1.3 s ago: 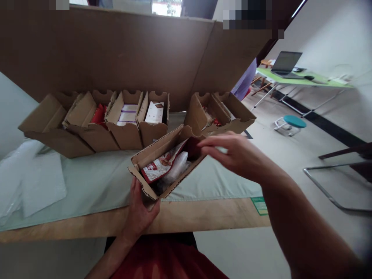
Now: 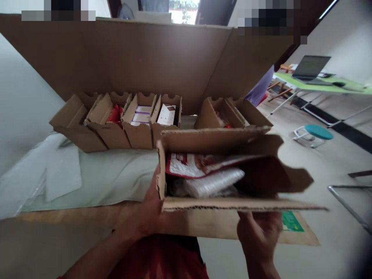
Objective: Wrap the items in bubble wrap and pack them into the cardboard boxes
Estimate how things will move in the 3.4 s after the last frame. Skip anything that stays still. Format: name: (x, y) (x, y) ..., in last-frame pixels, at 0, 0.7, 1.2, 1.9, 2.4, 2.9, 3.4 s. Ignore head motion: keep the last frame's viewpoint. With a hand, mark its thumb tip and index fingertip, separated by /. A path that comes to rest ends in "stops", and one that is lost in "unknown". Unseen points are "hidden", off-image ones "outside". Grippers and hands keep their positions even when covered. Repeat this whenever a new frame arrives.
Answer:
cardboard box with red-and-white snack pouch: (227, 172) (191, 165) (188, 163) (200, 153) (197, 147) (197, 130) (196, 125)
rolled wad of bubble wrap: (212, 184) (197, 164) (200, 160) (206, 149) (203, 143) (203, 126) (201, 119)
right hand: (230, 192)/(243, 182) (216, 161)/(221, 143) (213, 151)/(211, 139) (209, 161)/(199, 158) (210, 159)/(200, 156) (204, 161)/(204, 155) (199, 164)/(196, 160)

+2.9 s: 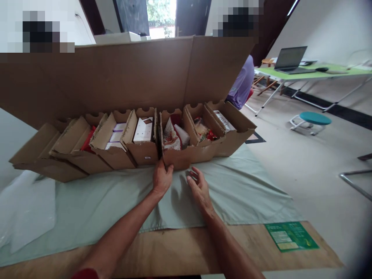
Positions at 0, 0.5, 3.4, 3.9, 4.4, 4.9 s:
cardboard box with red-and-white snack pouch: (177, 141) (176, 121) stops
small bubble wrap pouch: (34, 213) (34, 213) (34, 213) (66, 201) (80, 199) (61, 196)
rolled wad of bubble wrap: (182, 136) (179, 127) stops
left hand: (170, 165)/(167, 158) (175, 193)/(172, 178) (31, 223)/(17, 217) (58, 221)/(51, 211) outside outside
right hand: (188, 175)/(190, 167) (184, 178)/(183, 172) unknown

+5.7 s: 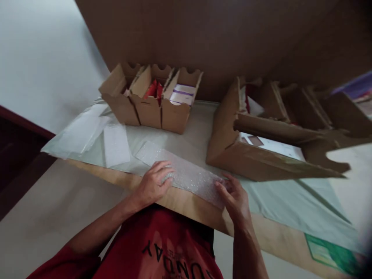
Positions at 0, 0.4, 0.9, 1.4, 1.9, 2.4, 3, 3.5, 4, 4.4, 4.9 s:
large bubble wrap sheet: (185, 174) (185, 174) (200, 185) (204, 178) (198, 183) (192, 186) (188, 187) (192, 189) (192, 188) (194, 188) (203, 195)
left hand: (170, 177)/(176, 173) (163, 172)/(167, 169) (174, 180)/(177, 181) (177, 174)/(179, 170) (181, 177)/(182, 176) (178, 186)/(179, 174) (175, 175)/(180, 163) (185, 195)/(193, 182) (175, 211)/(185, 196) (173, 203)/(184, 196) (173, 193)/(174, 198)
right hand: (217, 181)/(220, 174) (219, 198)/(216, 191) (240, 192)/(236, 196) (252, 203)/(249, 197) (235, 197)/(230, 189) (229, 200)/(227, 191) (214, 196)/(216, 184) (221, 196)/(225, 187) (235, 233)/(232, 213) (248, 235)/(243, 228) (239, 229)/(239, 226)

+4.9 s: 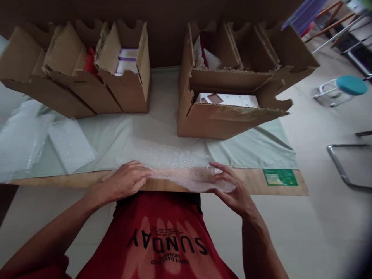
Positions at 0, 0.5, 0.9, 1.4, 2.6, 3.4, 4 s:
large bubble wrap sheet: (177, 167) (180, 164) (179, 165) (179, 168) (163, 145) (160, 143) (164, 150)
left hand: (148, 175)/(151, 179) (131, 159)/(132, 160) (135, 154)/(132, 149) (132, 142)/(129, 145) (153, 163)/(154, 155) (158, 170)/(163, 160) (153, 160)/(155, 153)
right hand: (212, 185)/(212, 181) (220, 176)/(218, 177) (218, 174)/(227, 169) (217, 185)/(220, 192) (175, 160)/(179, 145) (178, 165)/(169, 155) (171, 159)/(171, 153)

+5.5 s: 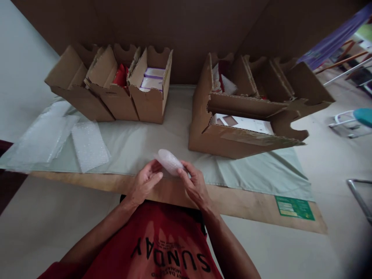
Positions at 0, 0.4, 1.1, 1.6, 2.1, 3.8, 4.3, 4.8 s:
cardboard box with white carton: (243, 129) (243, 129) (243, 129) (243, 129) (243, 129) (242, 134) (233, 121) (211, 143)
large bubble wrap sheet: (170, 162) (175, 175) (271, 107) (236, 110) (220, 107) hidden hidden (165, 144)
left hand: (162, 172)/(162, 162) (169, 181)/(174, 176) (167, 167)/(169, 160) (166, 170)/(170, 164) (166, 171)/(171, 165) (207, 145)/(202, 127) (181, 147)/(176, 133) (163, 165)/(160, 150)
right hand: (178, 169)/(173, 163) (187, 191)/(188, 168) (289, 87)/(296, 98) (236, 89)/(245, 88) (216, 91)/(216, 93) (263, 151)/(264, 147) (250, 154)/(253, 150) (226, 170)/(229, 168)

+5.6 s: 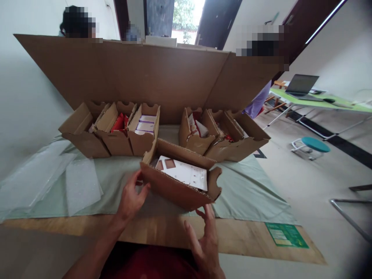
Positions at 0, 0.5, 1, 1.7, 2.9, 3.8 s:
cardboard box with white carton: (180, 176) (161, 166) (169, 142) (172, 130) stops
small bubble wrap pouch: (83, 185) (83, 185) (83, 185) (83, 185) (83, 185) (117, 212)
left hand: (147, 183)/(144, 173) (156, 223)/(155, 201) (178, 189)/(173, 167) (168, 161)/(165, 147) (150, 195)/(155, 187) (94, 209)/(97, 211)
right hand: (190, 219)/(204, 201) (179, 167)/(184, 153) (185, 175)/(185, 168) (181, 178)/(178, 173) (169, 145)/(170, 136) (138, 183)/(136, 175)

